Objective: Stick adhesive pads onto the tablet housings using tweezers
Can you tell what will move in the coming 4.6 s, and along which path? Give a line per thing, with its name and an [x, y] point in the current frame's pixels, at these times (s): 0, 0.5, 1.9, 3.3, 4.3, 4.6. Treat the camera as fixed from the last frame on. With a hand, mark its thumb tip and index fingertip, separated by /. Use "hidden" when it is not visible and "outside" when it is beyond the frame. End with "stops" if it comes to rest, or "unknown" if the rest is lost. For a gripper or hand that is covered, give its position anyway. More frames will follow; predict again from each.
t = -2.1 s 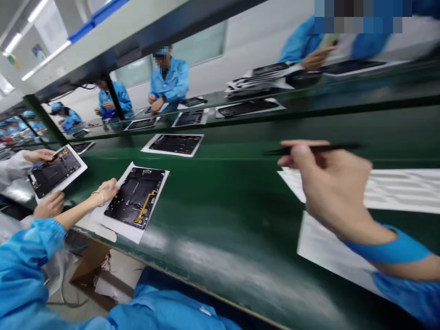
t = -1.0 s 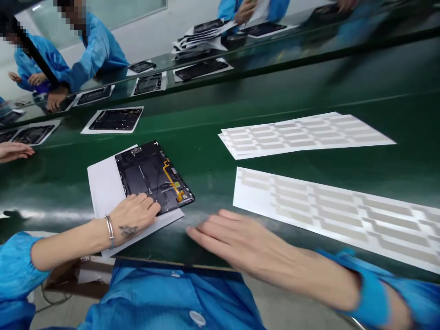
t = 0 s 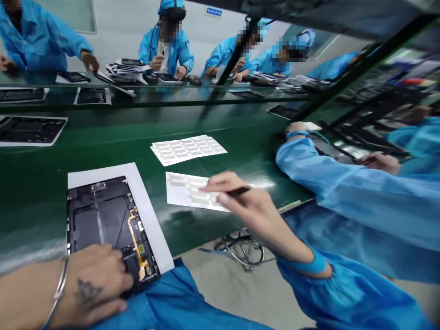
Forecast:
black tweezers: [235, 192] [206, 171] [197, 167] [123, 166] stops
black tablet housing on white sheet: [86, 240] [108, 247] stops
silver adhesive pad: hidden hidden [171, 182] [113, 191] stops
right hand: [208, 198]/[194, 195] [195, 171]/[189, 175] [188, 165]/[189, 174] [113, 169]/[124, 176] stops

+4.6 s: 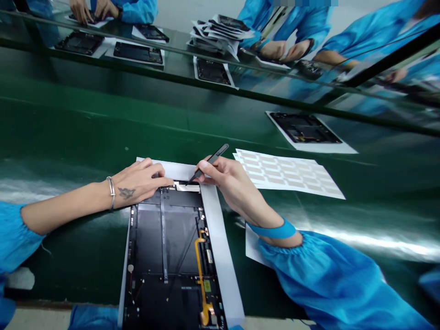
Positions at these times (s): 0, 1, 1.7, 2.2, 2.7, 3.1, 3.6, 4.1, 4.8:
black tweezers: [210, 162] [204, 172] [200, 181] [230, 174] [221, 211] [220, 211] [212, 174] [209, 180] [212, 183]
left hand: [153, 185]/[169, 186] [151, 185]/[171, 184] [150, 183]/[168, 183] [165, 185]/[178, 186] [163, 185]/[179, 187] [163, 185]/[180, 188] [166, 187]/[185, 187] [160, 187]/[174, 188] [158, 188]/[174, 190]
right hand: [196, 161]/[201, 174] [190, 171]/[186, 181] [188, 182]/[182, 185] [219, 171]/[212, 179] [204, 203]/[197, 200] [204, 204]/[194, 202] [207, 170]/[197, 176] [198, 178]/[191, 190] [196, 182]/[192, 190]

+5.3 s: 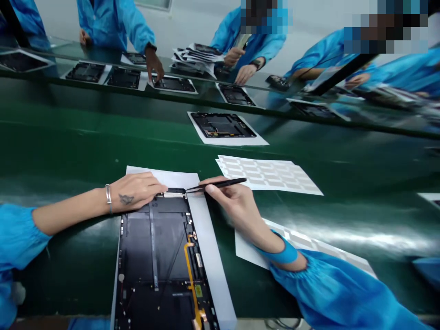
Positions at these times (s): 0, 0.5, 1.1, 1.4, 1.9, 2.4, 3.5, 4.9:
black tweezers: [217, 185] [204, 201] [200, 196] [177, 195] [279, 183] [289, 199] [335, 200] [288, 197]
black tablet housing on white sheet: [161, 263] [161, 263] [161, 263] [161, 263] [152, 223] [77, 98] [35, 102] [35, 102]
black tablet housing on white sheet: [223, 126] [223, 126] [223, 126] [223, 126] [223, 126] [223, 126] [194, 210] [186, 262]
left hand: [156, 192]/[165, 193] [181, 189]/[180, 182] [155, 186]/[171, 182] [151, 188]/[161, 168] [131, 154]/[127, 156] [114, 101]/[116, 106] [142, 248]/[152, 254] [235, 223]/[248, 220]
right hand: [206, 185]/[200, 187] [198, 199]/[183, 197] [192, 197]/[180, 198] [177, 196]/[163, 196] [251, 181]/[237, 176] [276, 196]/[262, 192] [326, 194]/[291, 189] [280, 189]/[265, 205]

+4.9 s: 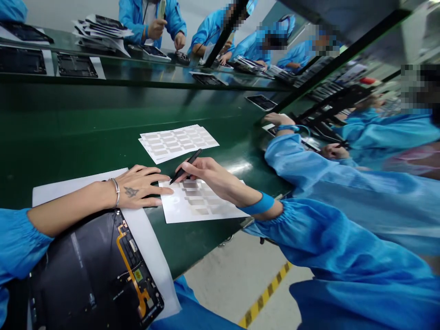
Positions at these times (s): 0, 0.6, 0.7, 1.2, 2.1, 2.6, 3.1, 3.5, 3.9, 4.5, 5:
black tweezers: [186, 166] [214, 151] [199, 154] [108, 175] [107, 176] [107, 177] [107, 176] [107, 176] [110, 176] [102, 191] [99, 198]
black tablet housing on white sheet: [93, 270] [93, 270] [90, 297] [92, 288] stops
silver adhesive pad: [169, 185] [184, 173] [170, 177] [99, 201] stops
left hand: [162, 202]/[172, 194] [138, 194]/[147, 183] [104, 186]/[107, 182] [75, 207]/[85, 206] [77, 206]/[87, 209] [77, 208]/[87, 209] [78, 208]/[89, 208] [75, 210]/[87, 208] stops
right hand: [178, 162]/[177, 177] [190, 148]/[187, 160] [184, 150]/[181, 164] [95, 174]/[109, 192] [95, 175]/[110, 193] [95, 175]/[109, 193] [94, 176]/[110, 193] [95, 175]/[110, 192] [95, 177]/[105, 189] [88, 194]/[93, 203] [87, 201]/[86, 205]

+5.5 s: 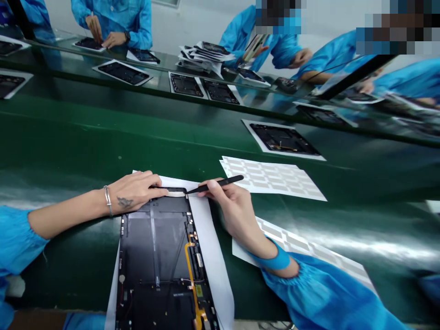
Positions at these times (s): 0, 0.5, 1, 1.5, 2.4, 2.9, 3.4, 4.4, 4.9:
black tweezers: [216, 184] [214, 184] [209, 178] [218, 183] [218, 176] [195, 185] [201, 187] [184, 206] [184, 203]
left hand: [152, 191]/[165, 194] [151, 191]/[166, 194] [155, 195]/[173, 190] [152, 196]/[168, 194] [161, 195]/[181, 192] [146, 196]/[162, 198] [146, 196]/[162, 198] [166, 185]/[171, 183] [152, 187]/[161, 185]
right hand: [207, 179]/[198, 188] [205, 179]/[197, 193] [203, 177]/[192, 185] [208, 178]/[199, 191] [211, 173]/[198, 177] [185, 185]/[178, 195] [191, 188]/[185, 199] [184, 207]/[167, 200] [180, 203]/[165, 198]

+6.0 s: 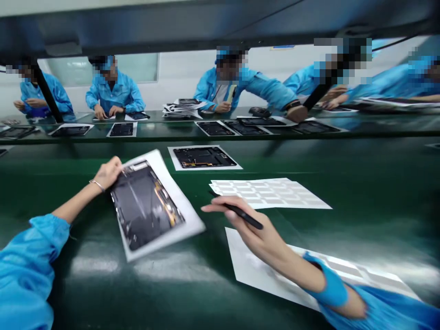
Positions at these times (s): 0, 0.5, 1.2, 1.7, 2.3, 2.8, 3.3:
black tweezers: [237, 212] [279, 220] [350, 234] [348, 259] [334, 258] [324, 254] [393, 248]
black tablet housing on white sheet: [146, 205] [108, 157] [127, 155] stops
black tablet housing on white sheet: [203, 157] [203, 157] [193, 154] [176, 270] [176, 274] stops
silver adhesive pad: hidden hidden hidden hidden [293, 270] [292, 269] [305, 246]
left hand: [124, 170]/[122, 173] [123, 152]/[125, 143] [174, 159]/[174, 163] outside [266, 295]/[290, 286] [268, 293]/[294, 293] [230, 253]/[244, 241]

